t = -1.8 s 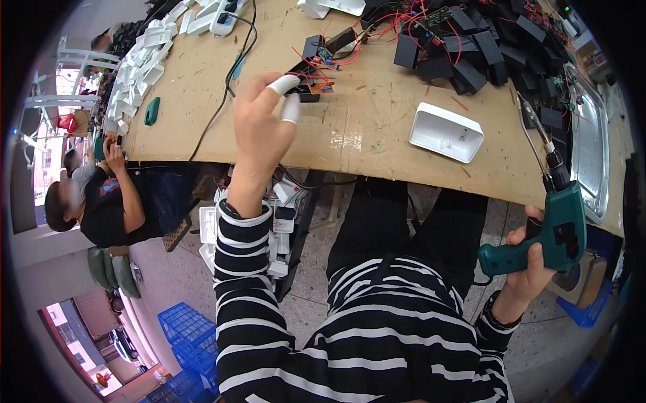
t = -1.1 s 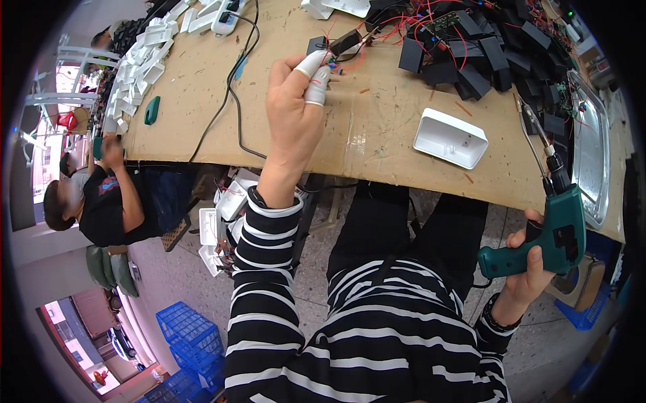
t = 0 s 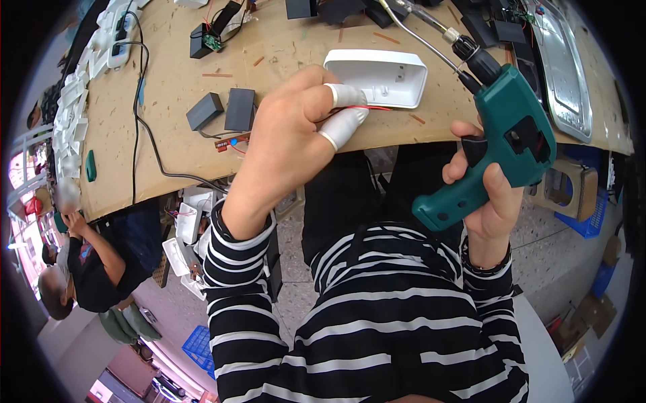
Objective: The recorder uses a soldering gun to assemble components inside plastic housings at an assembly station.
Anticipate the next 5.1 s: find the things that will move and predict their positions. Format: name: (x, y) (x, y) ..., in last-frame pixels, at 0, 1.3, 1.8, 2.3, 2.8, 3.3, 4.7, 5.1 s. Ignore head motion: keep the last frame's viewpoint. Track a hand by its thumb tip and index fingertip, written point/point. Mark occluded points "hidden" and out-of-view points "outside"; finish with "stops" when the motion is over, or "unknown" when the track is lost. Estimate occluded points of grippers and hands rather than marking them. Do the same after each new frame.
green soldering gun: (508, 126) (552, 207) (519, 190) (511, 181) (511, 178) (511, 175) stops
white plastic housing: (376, 78) (389, 78) (393, 71) (394, 69) stops
black box with circuit board and red wires: (240, 109) (270, 119) (270, 121) stops
left hand: (353, 116)/(357, 100) (384, 113)/(379, 99) (380, 91)/(376, 82) (384, 89)/(376, 81) (388, 88)/(379, 81) (389, 88)/(379, 83) (389, 91)/(379, 86) (392, 86)/(382, 82)
right hand: (495, 168)/(482, 108) (523, 249)/(531, 187) (493, 234)/(506, 173) (483, 221)/(500, 163) (481, 218)/(499, 160) (481, 215)/(498, 158) (471, 216)/(489, 176) (472, 216)/(494, 170)

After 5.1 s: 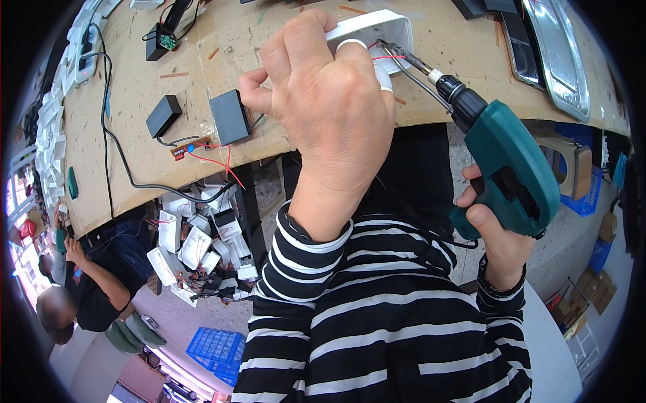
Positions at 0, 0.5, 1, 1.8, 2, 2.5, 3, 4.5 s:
green soldering gun: (505, 156) (509, 159) (507, 157) (556, 187) (550, 172) (546, 153) (551, 154) (535, 78)
left hand: (363, 63)/(351, 58) (362, 63)/(350, 58) (357, 66)/(347, 58) (357, 67)/(347, 60) (357, 71)/(346, 63) (359, 82)/(351, 67) (342, 71)/(338, 76) (358, 78)/(365, 62)
right hand: (466, 208)/(489, 154) (471, 212)/(498, 150) (467, 209)/(494, 148) (504, 231)/(534, 158) (494, 211)/(528, 144) (490, 193)/(523, 128) (496, 194)/(528, 127) (455, 112)/(491, 45)

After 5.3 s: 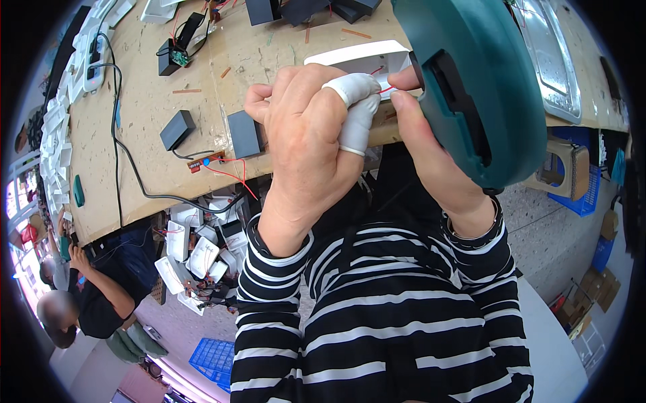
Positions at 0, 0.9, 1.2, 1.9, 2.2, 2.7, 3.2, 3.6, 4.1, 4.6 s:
green soldering gun: (474, 81) (541, 197) (508, 210) (487, 188) (486, 182) (486, 176) stops
white plastic housing: (361, 64) (366, 69) (372, 68) stops
left hand: (358, 103)/(369, 89) (362, 90)/(358, 87) (364, 78)/(359, 77) (365, 78)/(360, 73) (365, 79)/(360, 73) stops
right hand: (401, 95)/(398, 71) (492, 220)/(515, 173) (469, 240)/(480, 200) (449, 219)/(455, 202) (449, 214)/(461, 185) (449, 210)/(461, 185) (447, 215)/(465, 181) (450, 219)/(465, 188) stops

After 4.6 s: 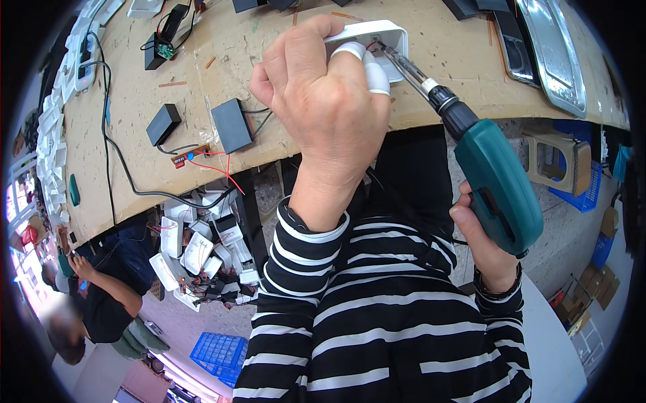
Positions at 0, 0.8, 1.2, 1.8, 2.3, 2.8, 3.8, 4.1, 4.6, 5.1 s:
green soldering gun: (493, 169) (498, 174) (492, 168) (492, 168) (497, 169) (495, 167) (525, 200) (535, 184) (557, 172) (553, 183)
white plastic housing: (368, 50) (368, 51) (368, 51) (368, 51) (367, 49) (367, 49) (367, 50) (349, 54) (91, 242) (178, 222)
black box with circuit board and red wires: (232, 125) (233, 125) (233, 125) (233, 125) (231, 125) (231, 125) (232, 125) (228, 123) (156, 257) hidden
right hand: (450, 212)/(470, 180) (451, 213)/(466, 188) (449, 210)/(467, 182) (449, 213)/(467, 182) (453, 210)/(471, 179) (450, 207)/(467, 182) (466, 238)/(492, 187) (486, 214)/(515, 162) (518, 193)/(546, 148) (513, 201)/(543, 153)

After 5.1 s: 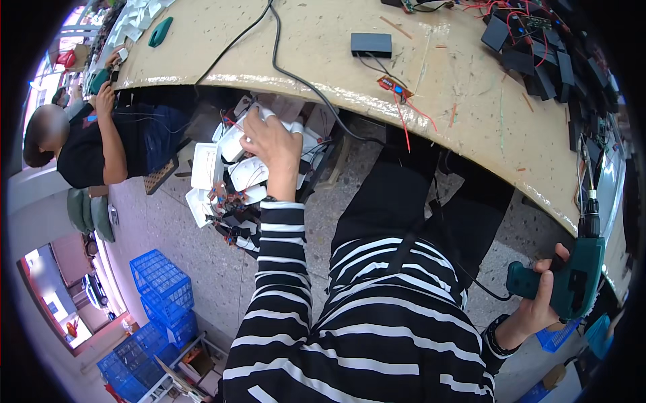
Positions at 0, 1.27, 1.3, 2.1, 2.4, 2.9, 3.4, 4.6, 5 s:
green soldering gun: (575, 270) (580, 248) (579, 249) (581, 189) (573, 179) (571, 180) (568, 183) (564, 178) (562, 176)
black box with circuit board and red wires: (371, 46) (371, 46) (371, 46) (371, 46) (371, 46) (368, 47) (400, 72) (432, 97) (495, 227)
white plastic housing: hidden outside outside (534, 133) (522, 139) (521, 140) (522, 130) (523, 121) (523, 134)
left hand: (293, 128)/(270, 117) outside outside (524, 134)/(504, 90) (403, 122)/(421, 91) (403, 134)/(417, 125) (478, 140)/(491, 131) (509, 160)/(521, 157) (510, 221)/(520, 211)
right hand: (550, 272)/(577, 251) (550, 257)/(575, 234) (550, 256)/(575, 233) (567, 202)/(565, 160) (560, 192)/(561, 154) (560, 191)/(561, 158) (556, 187)/(563, 159) (557, 185)/(557, 152) (554, 184)/(552, 151)

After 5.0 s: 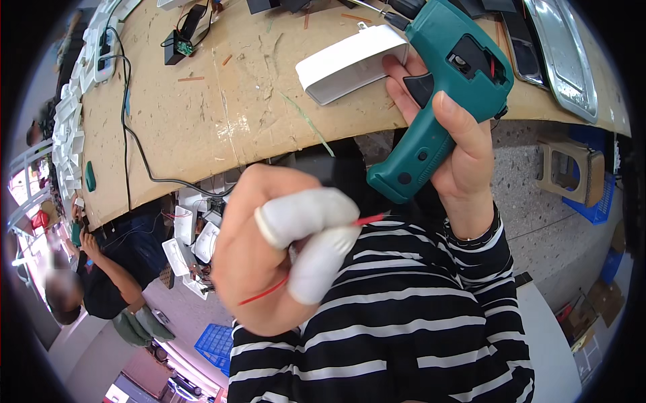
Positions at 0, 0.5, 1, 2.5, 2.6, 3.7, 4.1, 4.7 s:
green soldering gun: (454, 62) (456, 68) (552, 177) (519, 145) stops
black box with circuit board and red wires: (328, 237) (354, 117) (366, 52) stops
white plastic housing: (351, 63) (361, 56) stops
left hand: (337, 223)/(336, 206) (356, 79)/(350, 72) (361, 66)/(352, 64) (355, 64)/(344, 61) (355, 64)/(344, 60) (375, 47)/(367, 39) (375, 46)/(367, 39) (380, 44)/(370, 34)
right hand: (438, 88)/(423, 41) (449, 98)/(431, 47) (514, 223)/(522, 151) (487, 197)/(497, 130) stops

